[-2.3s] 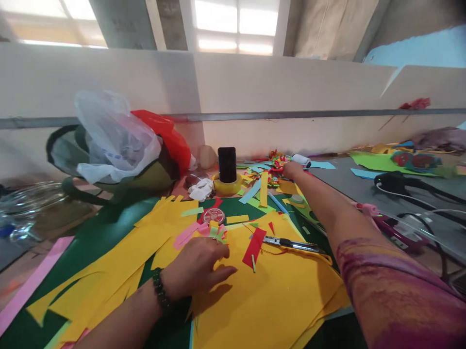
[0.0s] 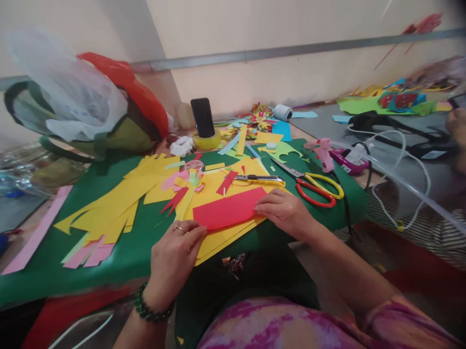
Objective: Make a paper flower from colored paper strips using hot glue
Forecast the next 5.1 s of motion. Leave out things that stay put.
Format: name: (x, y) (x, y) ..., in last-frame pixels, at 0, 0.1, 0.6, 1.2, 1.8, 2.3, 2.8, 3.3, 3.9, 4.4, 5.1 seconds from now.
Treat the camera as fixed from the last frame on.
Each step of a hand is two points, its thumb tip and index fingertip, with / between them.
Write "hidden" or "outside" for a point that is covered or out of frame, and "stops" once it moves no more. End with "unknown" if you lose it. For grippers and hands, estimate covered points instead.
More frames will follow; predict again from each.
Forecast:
left hand: (202, 229)/(207, 231) (203, 231)/(208, 233) (207, 229)/(207, 234) (205, 226)/(199, 237) (218, 222)/(211, 233) (213, 224)/(206, 235) (205, 226)/(198, 240) (203, 225)/(197, 236) (211, 241)/(228, 230) (243, 274)/(231, 224) (233, 260)/(213, 230)
right hand: (258, 208)/(251, 213) (258, 213)/(254, 217) (257, 210)/(261, 216) (259, 211)/(265, 216) (260, 209)/(265, 215) (262, 210)/(267, 214) (263, 210)/(267, 214) (274, 206)/(275, 209) (266, 220)/(254, 219) (255, 227)/(250, 223) (260, 223)/(248, 218)

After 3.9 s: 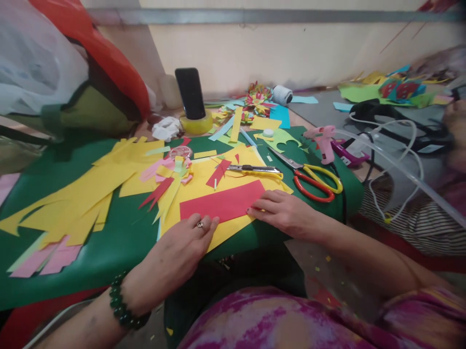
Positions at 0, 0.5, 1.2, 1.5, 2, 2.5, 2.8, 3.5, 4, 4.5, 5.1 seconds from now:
red paper sheet: (223, 204) (224, 203) (224, 205) (224, 206) (224, 205) (224, 205) (208, 208) (211, 206) (210, 206) (207, 207) (207, 208)
yellow and black utility knife: (255, 170) (255, 170) (255, 170) (255, 170) (255, 170) (255, 170) (255, 170) (255, 170) (306, 189) (290, 212) (289, 214)
left hand: (199, 239)/(219, 225) (234, 274)/(222, 220) (224, 260)/(201, 227) (219, 263)/(197, 229) (218, 262)/(196, 227) (220, 258)/(197, 225) (239, 254)/(223, 216) (225, 242)/(204, 222) (219, 220)/(238, 206) (245, 232)/(245, 206) (256, 253)/(248, 206)
right hand: (261, 216)/(247, 214) (249, 224)/(242, 219) (254, 219)/(241, 213) (254, 223)/(242, 214) (279, 212)/(261, 208) (270, 218)/(268, 203) (235, 229)/(236, 209) (255, 176)/(260, 168) (310, 195)/(308, 192) (302, 219)/(294, 208) (302, 222)/(291, 211)

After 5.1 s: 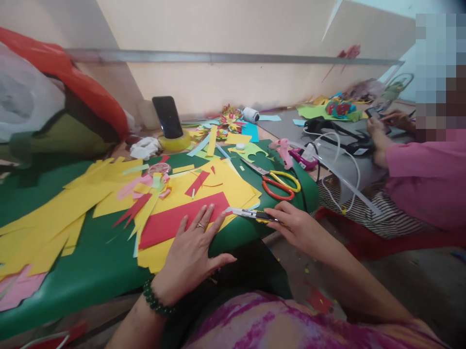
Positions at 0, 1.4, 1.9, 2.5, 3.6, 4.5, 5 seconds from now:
red paper sheet: (185, 219) (193, 217) (194, 217) (195, 215) (204, 213) stops
yellow and black utility knife: (256, 214) (257, 218) (257, 221) (252, 221) (252, 224) (246, 229) (245, 229)
left hand: (233, 255)/(225, 213) (237, 257)/(225, 213) (239, 259)/(225, 214) (225, 267)/(213, 218) (232, 259)/(218, 218) (232, 271)/(215, 220) (218, 274)/(203, 223)
right hand: (269, 220)/(261, 213) (267, 223)/(259, 215) (267, 227)/(258, 218) (262, 227)/(255, 220) (263, 229)/(255, 222) (257, 233)/(249, 226) (256, 234)/(249, 225)

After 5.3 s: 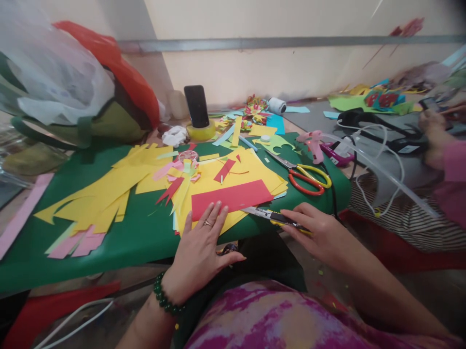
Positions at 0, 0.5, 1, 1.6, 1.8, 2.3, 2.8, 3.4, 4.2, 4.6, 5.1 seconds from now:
yellow and black utility knife: (276, 216) (262, 213) (261, 219) (251, 220) (250, 221) (239, 224) (231, 225) (233, 217) (225, 230) (224, 226) (223, 224)
left hand: (244, 255)/(229, 207) (244, 245)/(229, 206) (245, 246)/(228, 206) (226, 251)/(211, 208) (227, 250)/(212, 209) (222, 250)/(205, 207) (217, 251)/(201, 208) (205, 256)/(197, 203) unknown
right hand: (286, 222)/(279, 214) (269, 218)/(263, 211) (268, 226)/(262, 220) (262, 227)/(257, 221) (257, 227)/(254, 223) (249, 231)/(248, 226) (241, 232)/(239, 226) (241, 224)/(239, 216) (232, 238)/(232, 234) (231, 236)/(230, 228) (230, 234)/(228, 225)

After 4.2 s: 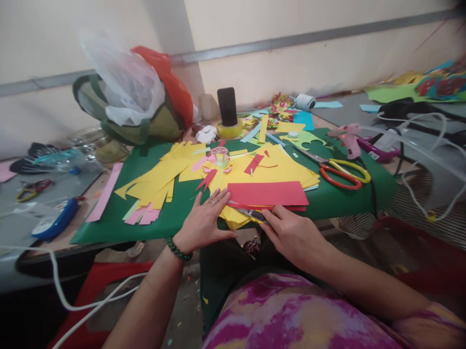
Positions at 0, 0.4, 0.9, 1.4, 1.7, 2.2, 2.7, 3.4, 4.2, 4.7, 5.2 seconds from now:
yellow and black utility knife: (256, 215) (255, 212) (254, 210) (254, 209) (256, 209) (310, 171) (287, 152) hidden hidden hidden hidden
narrow red paper strip: hidden hidden hidden hidden hidden (283, 172) (283, 172) (266, 153) (236, 122) (246, 121) (243, 122)
right hand: (263, 221)/(262, 219) (262, 221)/(260, 214) (261, 218)/(257, 211) (263, 216)/(260, 211) (264, 215)/(261, 210) (309, 179)/(303, 171) (287, 155)/(285, 152) (268, 151)/(260, 153) (239, 144)/(237, 156) (233, 144)/(239, 155) (235, 146)/(240, 154)

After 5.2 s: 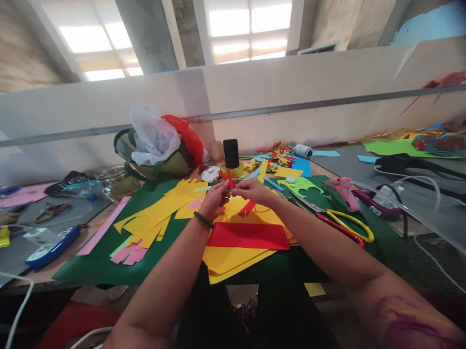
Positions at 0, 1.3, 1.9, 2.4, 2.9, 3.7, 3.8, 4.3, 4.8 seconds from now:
narrow red paper strip: (229, 179) (227, 185) (228, 189) (204, 156) (225, 190) (218, 176) (218, 177) (218, 183) (218, 183)
left hand: (233, 178)/(234, 181) (237, 182)/(237, 187) (242, 196)/(241, 200) (207, 166)/(208, 168) (227, 194)/(227, 190) (231, 180)/(228, 181) (231, 180)/(229, 183) (231, 178)/(227, 183) (225, 187)/(226, 180)
right hand: (229, 192)/(235, 198) (231, 186)/(239, 193) (234, 182)/(239, 186) (243, 167)/(242, 174) (232, 193)/(233, 196) (231, 186)/(233, 190) (232, 186)/(233, 189) (233, 186)/(232, 188) (229, 187)/(228, 191)

